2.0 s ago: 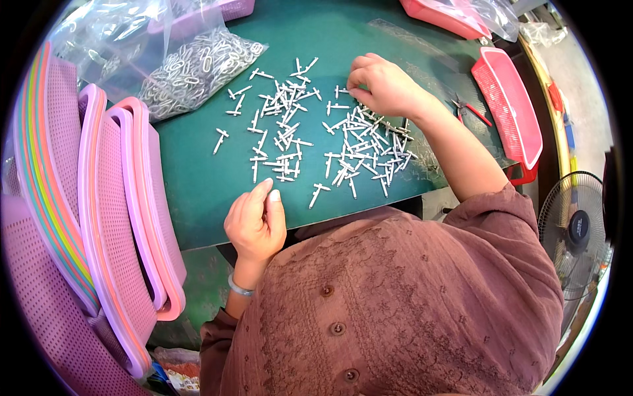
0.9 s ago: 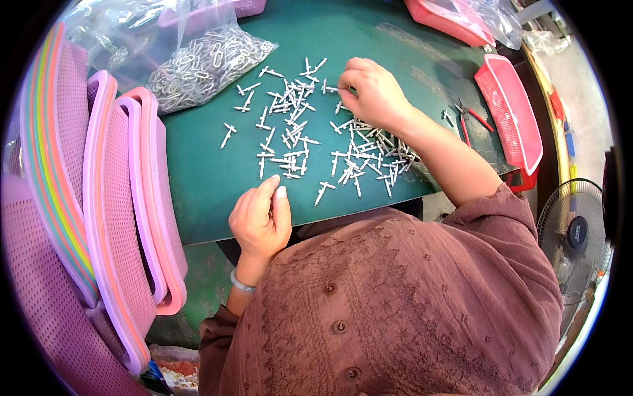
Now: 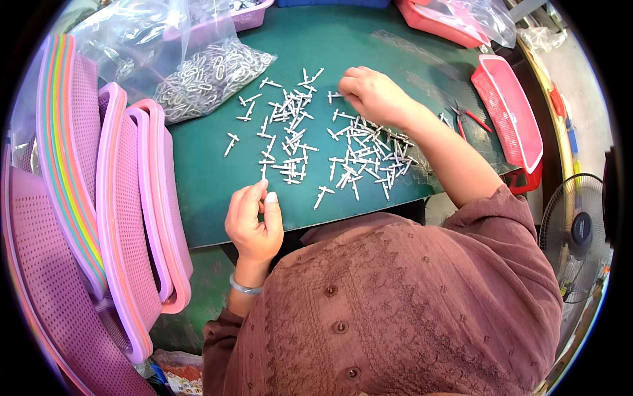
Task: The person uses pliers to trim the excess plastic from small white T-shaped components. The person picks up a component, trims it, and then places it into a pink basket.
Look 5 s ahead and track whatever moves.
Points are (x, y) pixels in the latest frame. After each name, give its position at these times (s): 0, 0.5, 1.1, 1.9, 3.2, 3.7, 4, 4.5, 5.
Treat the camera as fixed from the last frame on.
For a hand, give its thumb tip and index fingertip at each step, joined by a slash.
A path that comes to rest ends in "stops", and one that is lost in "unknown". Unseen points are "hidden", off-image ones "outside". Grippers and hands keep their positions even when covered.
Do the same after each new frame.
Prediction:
white T-shaped plastic piece: (316, 75) (315, 74) (329, 75) (320, 124) (312, 167) (229, 182) (234, 184) (231, 203) (232, 202)
white T-shaped plastic piece: (305, 78) (305, 78) (305, 78) (305, 78) (305, 78) (305, 78) (312, 70) (316, 65) (316, 65)
white T-shaped plastic piece: (310, 88) (310, 88) (310, 88) (310, 88) (310, 88) (310, 88) (326, 84) (334, 72) (335, 74)
left hand: (267, 193)/(265, 180) (268, 195)/(265, 184) (267, 194)/(265, 183) (277, 177)/(277, 165) (288, 165)/(297, 162) (215, 186)/(225, 181) (216, 191)/(225, 183) (213, 193)/(223, 190) (214, 194)/(224, 189)
right hand: (348, 96)/(349, 96) (326, 72)/(321, 69) (339, 78)/(338, 76) (330, 124)/(327, 111) (329, 170)/(329, 163) (323, 89)/(318, 83) (328, 77)/(318, 75) (336, 84)/(344, 81) (349, 77)/(348, 77)

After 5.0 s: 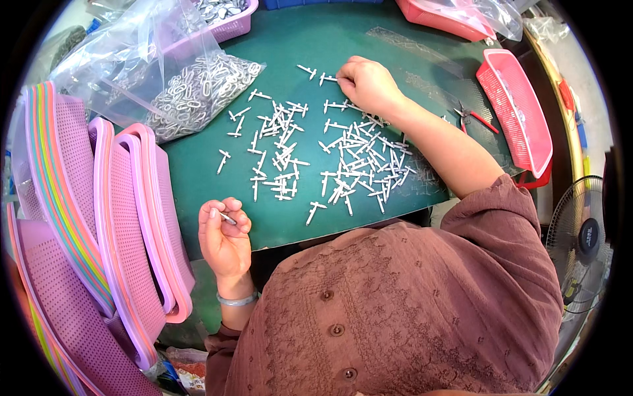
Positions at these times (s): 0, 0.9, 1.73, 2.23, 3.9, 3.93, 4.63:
white T-shaped plastic piece: (328, 78) (330, 83) (336, 87) (336, 87) hidden hidden (320, 106)
right hand: (344, 81)/(343, 81) (345, 88)/(340, 83) (317, 63)/(310, 62) (327, 73)/(327, 71) (338, 98)/(335, 94) (332, 101)/(327, 96) (328, 99)/(320, 98)

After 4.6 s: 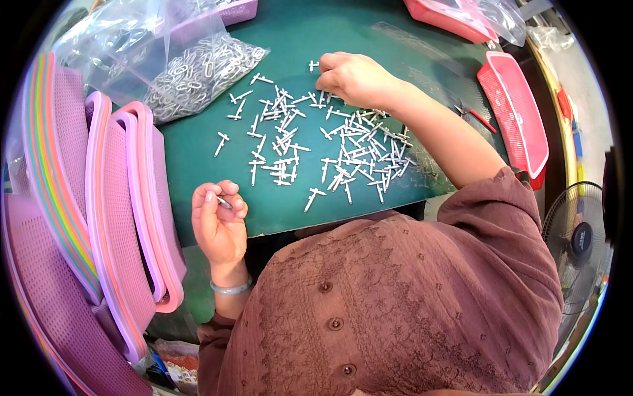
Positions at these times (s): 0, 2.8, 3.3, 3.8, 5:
white T-shaped plastic piece: (321, 95) (310, 82) (314, 84) (318, 92) (310, 96)
right hand: (330, 88)/(322, 86) (317, 95)/(324, 89) (328, 84)/(328, 81) stops

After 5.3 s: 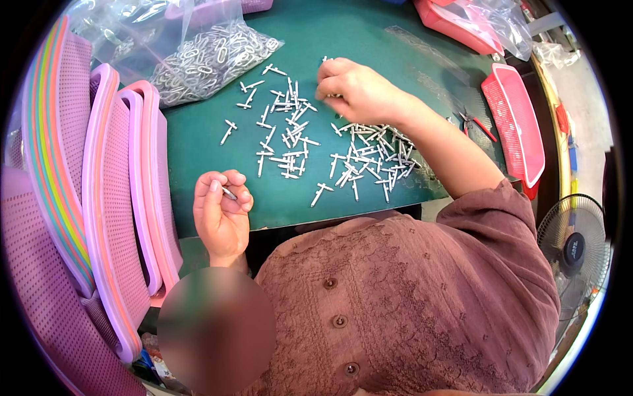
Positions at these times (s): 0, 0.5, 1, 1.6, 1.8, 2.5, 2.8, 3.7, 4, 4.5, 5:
white T-shaped plastic piece: (229, 193) (229, 193) (229, 193) (229, 193) (230, 193) (229, 195) (231, 195) (234, 195) (263, 186) (317, 171) (309, 174)
white T-shaped plastic piece: hidden hidden (322, 122) (327, 135) (325, 132) (319, 127) (325, 132) hidden hidden hidden hidden
white T-shaped plastic piece: hidden hidden hidden hidden hidden hidden hidden (287, 137) (285, 148) (321, 151) (312, 153)
right hand: (332, 102)/(324, 98) (330, 95)/(328, 91) (347, 121)/(342, 117) (343, 131)/(337, 129) (337, 139)/(332, 131) (336, 128)/(340, 126) (340, 133)/(345, 132) (298, 132)/(291, 127) (292, 135)/(291, 132) (425, 123)/(439, 98) (467, 143)/(477, 126)

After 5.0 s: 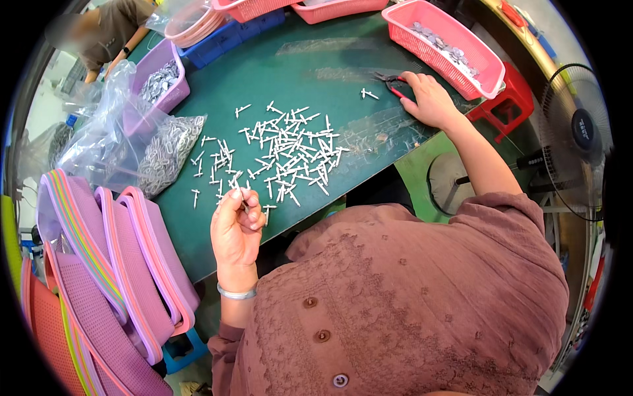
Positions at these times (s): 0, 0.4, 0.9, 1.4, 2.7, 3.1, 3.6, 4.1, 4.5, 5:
red-handled pliers: (392, 83) (366, 74) (260, 152) (263, 151) (253, 153) (253, 153) (255, 151) (252, 155) stops
white T-shaped plastic piece: (238, 189) (237, 178) (221, 178) stops
left hand: (234, 190)/(243, 196) (237, 182)/(245, 185) (222, 185)/(231, 189) stops
right hand: (405, 99)/(405, 78) (382, 98)/(377, 92) (290, 163)/(294, 149) (297, 160)/(295, 146) (289, 147)/(286, 142) (288, 146)/(285, 140) (288, 155)/(292, 147) (287, 156)/(290, 145) (289, 150)/(287, 142) (288, 145)/(285, 138)

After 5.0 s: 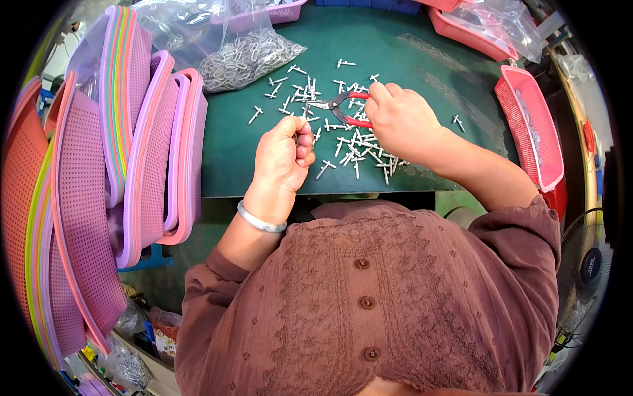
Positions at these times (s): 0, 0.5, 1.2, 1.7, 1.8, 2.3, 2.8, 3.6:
red-handled pliers: (343, 106) (343, 104) (482, 114) (482, 117) (482, 116) (486, 121) stops
white T-shaped plastic piece: (304, 113) (304, 109) (305, 105) (310, 107) (312, 108) (329, 143) hidden hidden
left hand: (300, 120)/(302, 129) (301, 117)/(304, 124) (303, 106)/(309, 109) (315, 110)/(315, 113) (317, 112)/(317, 115) (329, 149)/(323, 151) (290, 151)/(287, 152) (272, 157)/(272, 156)
right hand: (379, 120)/(379, 112) (373, 121)/(375, 114) (477, 125)/(487, 127) (477, 123)/(489, 123) (479, 122)/(490, 119) (461, 119)/(470, 111) (364, 115)/(365, 114) (324, 115)/(324, 114)

